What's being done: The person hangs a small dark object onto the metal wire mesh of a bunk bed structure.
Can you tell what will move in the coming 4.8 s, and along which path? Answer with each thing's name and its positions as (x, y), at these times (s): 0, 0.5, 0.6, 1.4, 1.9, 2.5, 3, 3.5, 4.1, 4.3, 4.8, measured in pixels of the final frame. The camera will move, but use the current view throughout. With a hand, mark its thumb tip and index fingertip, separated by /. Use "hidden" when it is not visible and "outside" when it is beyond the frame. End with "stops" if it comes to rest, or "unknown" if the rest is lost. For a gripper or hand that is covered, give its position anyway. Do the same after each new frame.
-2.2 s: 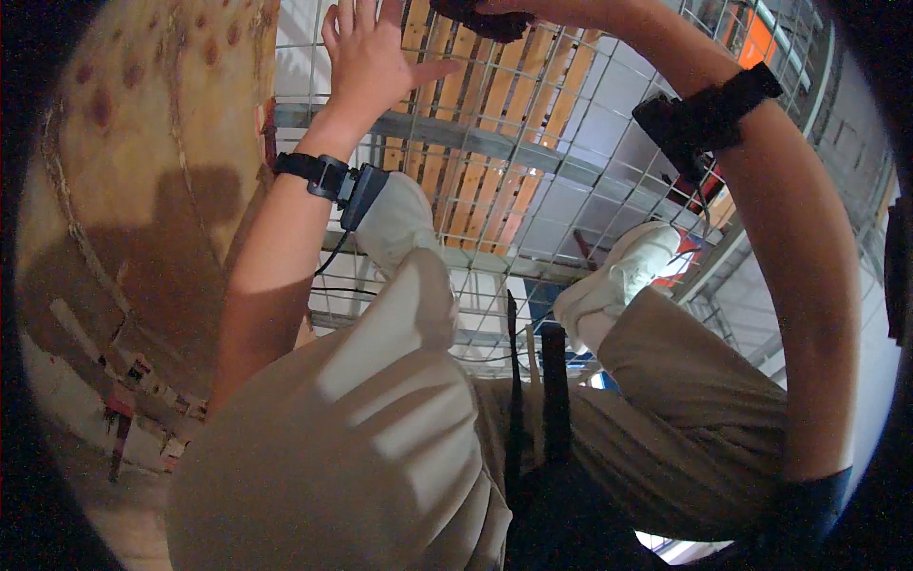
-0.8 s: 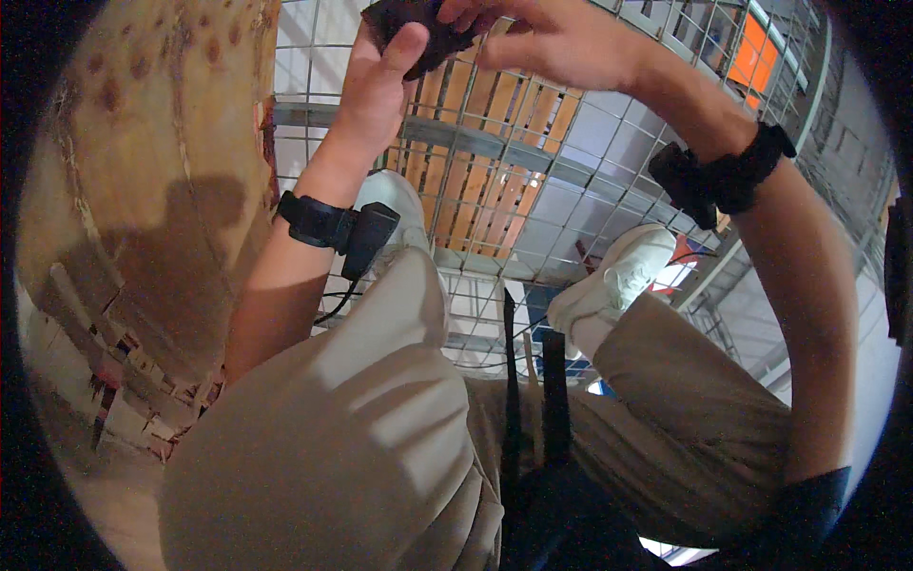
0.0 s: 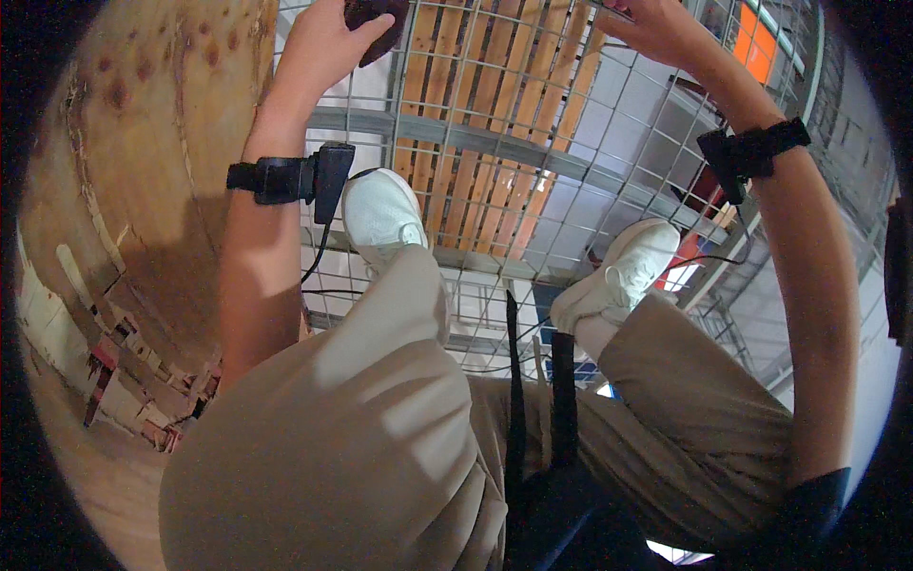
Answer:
dark brown cloth: (377, 24) (383, 24) (387, 23) (383, 17) (387, 24) (281, 26) (331, 21) (324, 26) (340, 19) (327, 29) (332, 28)
left hand: (386, 14)/(365, 1) (387, 25)/(368, 18) (395, 21)/(370, 16) (381, 18)/outside (376, 38)/(401, 7) (284, 27)/(268, 11) (330, 16)/(313, 4) (325, 21)/(318, 10) (320, 25)/(309, 0) (330, 15)/(304, 8) (337, 18)/outside
right hand: (600, 22)/(599, 2) (598, 13)/outside (602, 12)/outside (600, 16)/outside (601, 14)/outside (591, 2)/outside (594, 8)/outside (595, 4)/outside (588, 3)/outside (589, 6)/outside (594, 8)/outside

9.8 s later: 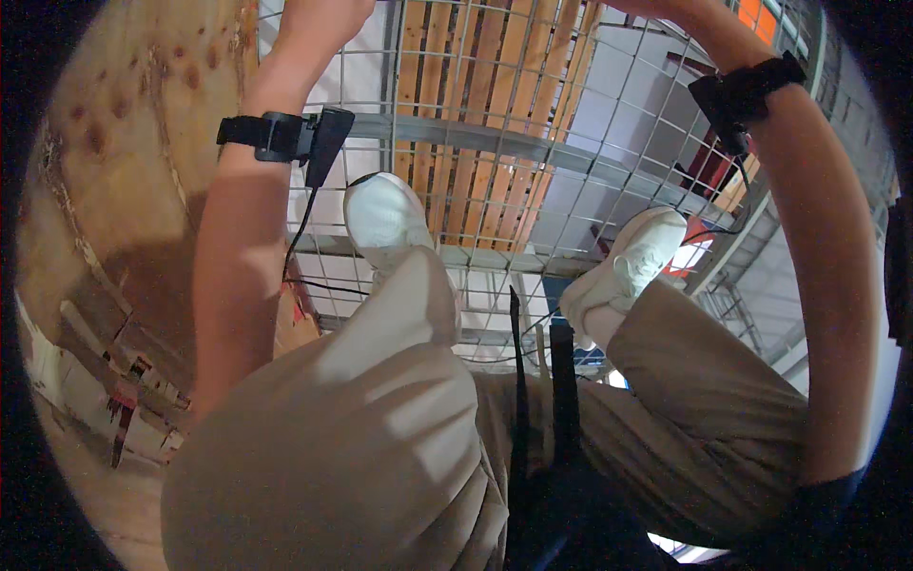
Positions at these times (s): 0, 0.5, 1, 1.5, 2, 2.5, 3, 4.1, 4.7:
dark brown cloth: hidden hidden hidden (378, 1) (354, 1) (329, 3) (397, 13) (480, 29) (498, 41)
left hand: outside outside outside outside outside outside outside outside (419, 53)/(425, 3)
right hand: outside outside outside outside outside outside outside outside (562, 16)/(529, 10)

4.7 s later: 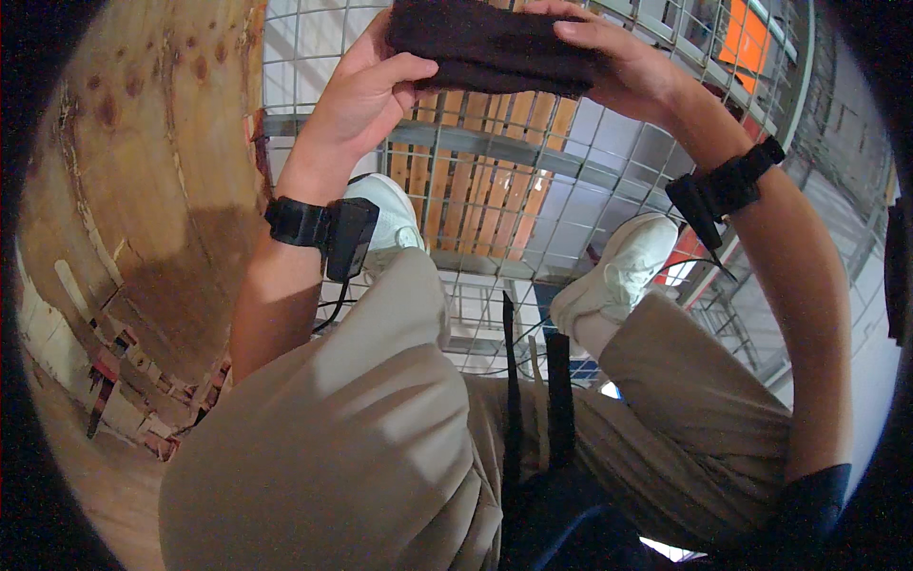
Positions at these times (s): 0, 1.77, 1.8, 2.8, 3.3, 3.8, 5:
dark brown cloth: (492, 47) (515, 61) (515, 59) (492, 54) (492, 54) (493, 59) (472, 72)
left hand: (418, 58)/(425, 12) (413, 12)/(449, 3) (415, 14)/(449, 4) (450, 69)/(459, 24) (444, 91)/(442, 79) (452, 105)/(450, 96) (392, 95)/(420, 45)
right hand: (551, 22)/(522, 18) (563, 21)/(529, 31) (563, 21)/(528, 30) (547, 74)/(532, 25) (562, 69)/(560, 51) (566, 80)/(559, 62) (569, 65)/(574, 39)

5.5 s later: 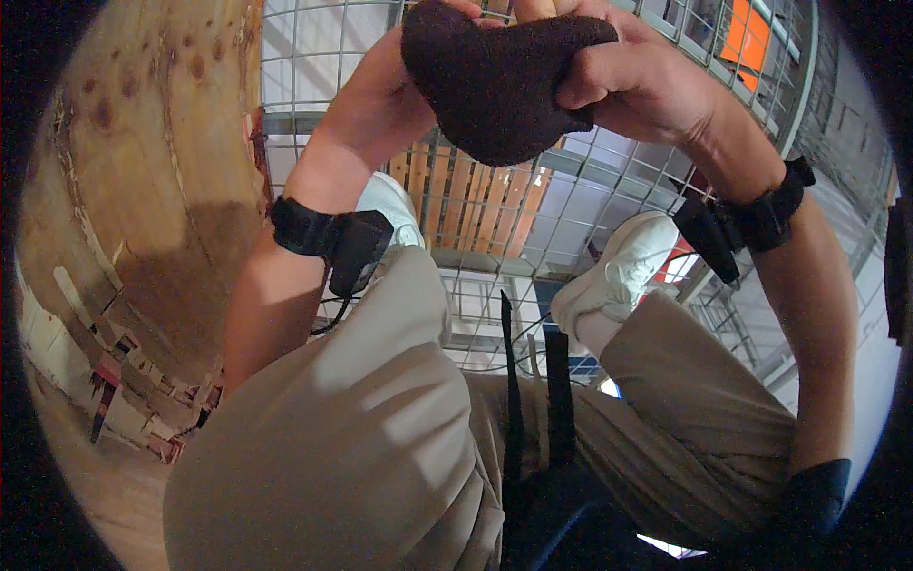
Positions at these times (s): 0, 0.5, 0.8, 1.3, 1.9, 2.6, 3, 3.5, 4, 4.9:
dark brown cloth: (502, 83) (507, 79) (505, 71) (494, 70) (504, 46) (466, 4) (440, 6) (469, 4) (465, 12) (556, 11)
left hand: (386, 17)/(450, 4) (444, 53)/(447, 17) (477, 62)/(482, 26) (498, 82)/(483, 21) (470, 63)/(440, 11) (403, 39)/(384, 13) (427, 50)/(401, 24) (436, 46)/(410, 16) (413, 52)/(405, 29) (503, 87)/(466, 62)
right hand: (590, 64)/(570, 30) (552, 81)/(539, 43) (535, 79)/(519, 48) (512, 72)/(517, 35) (527, 35)/(521, 15) outside outside outside (473, 2)/outside (550, 13)/outside

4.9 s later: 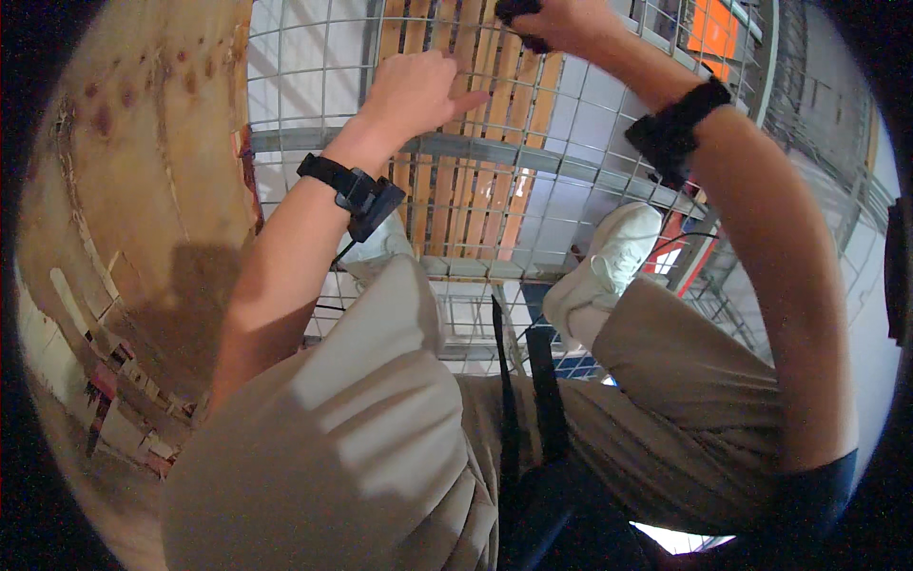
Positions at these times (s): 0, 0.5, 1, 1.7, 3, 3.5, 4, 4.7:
dark brown cloth: (524, 20) (574, 28) (635, 30) (652, 62) (694, 75) (706, 90) (721, 122) (717, 109)
right hand: (518, 22)/outside (571, 39)/(562, 4) (631, 36)/outside (658, 79)/(647, 42) (686, 77)/(680, 42) (704, 91)/(698, 65) (713, 114)/(716, 99) (709, 98)/(715, 89)

